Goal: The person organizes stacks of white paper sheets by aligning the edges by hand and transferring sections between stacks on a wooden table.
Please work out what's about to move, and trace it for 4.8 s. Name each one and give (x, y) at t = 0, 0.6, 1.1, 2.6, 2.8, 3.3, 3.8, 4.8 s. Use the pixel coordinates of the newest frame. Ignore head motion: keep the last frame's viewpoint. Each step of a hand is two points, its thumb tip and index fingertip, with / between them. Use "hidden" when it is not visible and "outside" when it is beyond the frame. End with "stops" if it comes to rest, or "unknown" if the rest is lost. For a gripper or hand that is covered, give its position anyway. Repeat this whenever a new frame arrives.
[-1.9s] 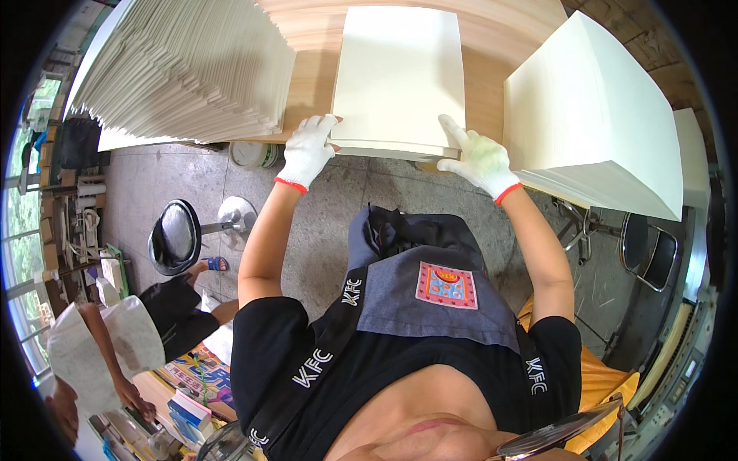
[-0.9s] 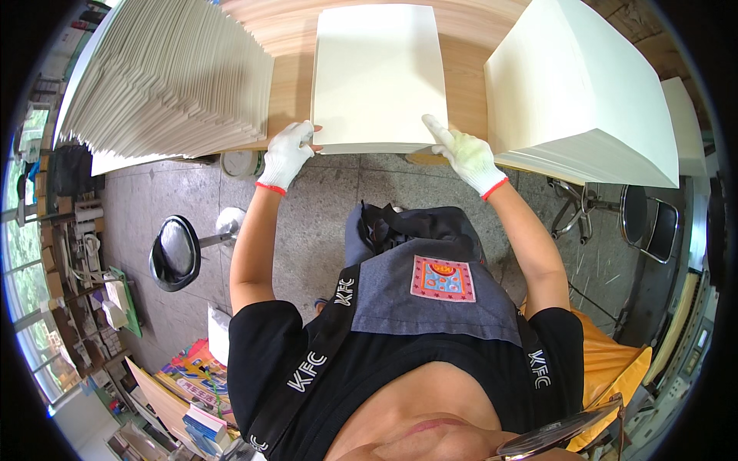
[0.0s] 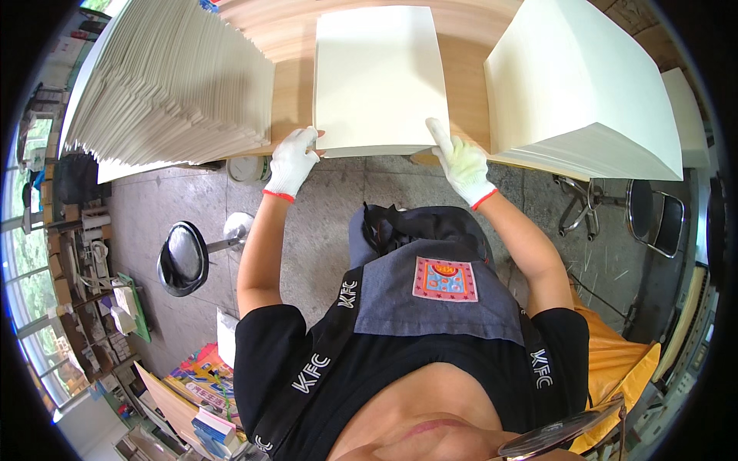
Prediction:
sheaf of white paper: (379, 78) (461, 62) stops
left hand: (319, 152)/(317, 135) (397, 84)/(410, 44) (654, 123)/(657, 117) (658, 142)/(665, 120) (661, 139)/(669, 123) (654, 140)/(659, 123) (660, 134)/(663, 124) (660, 142)/(662, 128)
right hand: (435, 151)/(430, 120) (534, 175)/(542, 145) (669, 153)/(665, 162) (682, 141)/(666, 146) stops

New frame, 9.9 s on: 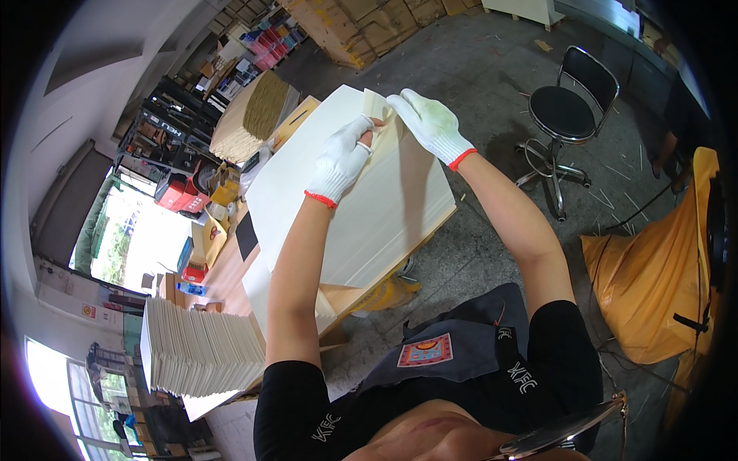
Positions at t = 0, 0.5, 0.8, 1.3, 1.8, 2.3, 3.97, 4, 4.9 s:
left hand: (377, 138)/(376, 124) (380, 142)/(380, 123) (369, 135)/(379, 123) (384, 142)/(378, 126) (366, 132)/(377, 117) (380, 142)/(376, 124) (374, 143)/(374, 130) (374, 144)/(374, 130) (346, 163)/(336, 134)
right hand: (391, 101)/(403, 109) (392, 101)/(403, 112) (389, 101)/(405, 112) (393, 98)/(406, 110) (390, 98)/(404, 111) (389, 100)/(400, 112) (388, 104)/(400, 114) (388, 104)/(400, 115) (386, 184)/(369, 146)

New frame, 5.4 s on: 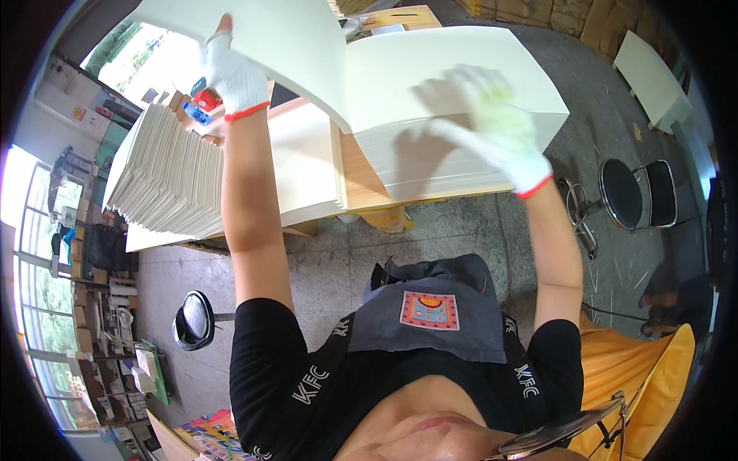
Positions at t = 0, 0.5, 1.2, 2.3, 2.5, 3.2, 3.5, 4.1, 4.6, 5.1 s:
sheaf of white paper: (274, 40) (239, 90) (263, 138) (275, 164) (277, 164) (282, 163) (290, 154) stops
tall stack of white paper: (444, 115) (444, 115) (444, 115) (444, 115) (444, 115) (444, 115) (444, 115) (440, 127) (438, 124) (458, 123)
left hand: (226, 22)/(232, 11) (198, 106)/(205, 92) (235, 166)/(224, 152) (270, 224)/(266, 210) (270, 224)/(266, 211) (270, 225)/(267, 211) (273, 216)/(264, 192) (368, 194)/(359, 179) (363, 178)/(365, 168) (378, 201)/(375, 188)
right hand: (432, 129)/(452, 74) (341, 155)/(345, 95) (300, 134)/(310, 119) (340, 207)/(328, 183) (342, 205)/(330, 184) (342, 206)/(330, 187) (348, 226)/(347, 199) (556, 157)/(542, 151) (536, 154)/(524, 157) (558, 140)/(548, 134)

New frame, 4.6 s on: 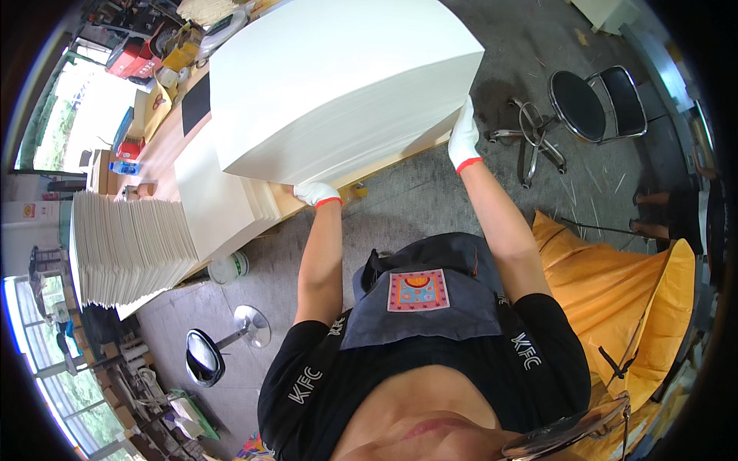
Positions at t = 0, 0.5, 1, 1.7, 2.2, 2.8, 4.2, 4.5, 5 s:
left hand: (288, 176)/(288, 163) (302, 203)/(297, 188) (392, 36)/(407, 25) (408, 42)/(418, 25) (407, 33)/(418, 10) (414, 50)/(419, 25) (406, 37)/(416, 21) (409, 50)/(412, 32) (406, 41)/(412, 28)
right hand: (466, 94)/(454, 98) (486, 74)/(474, 68) (440, 14)/(465, 17) (465, 7)/(461, 29) (464, 7)/(462, 30) (463, 7)/(461, 29) (455, 8)/(456, 33) stops

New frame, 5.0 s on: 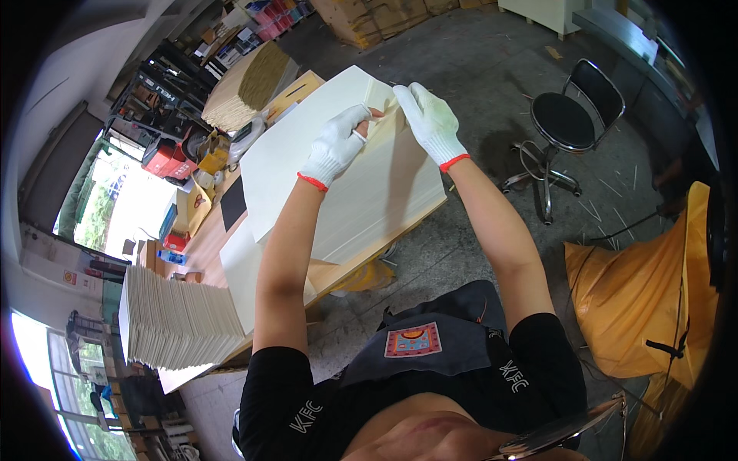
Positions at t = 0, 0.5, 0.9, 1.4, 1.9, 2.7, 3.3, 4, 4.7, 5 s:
right hand: (398, 89)/(409, 105) (399, 90)/(410, 106) (399, 90)/(410, 106) (398, 90)/(411, 106) (398, 90)/(415, 108) (399, 91)/(409, 104) (398, 93)/(410, 104) (398, 93)/(409, 105) (416, 101)/(432, 111) (395, 101)/(414, 105)

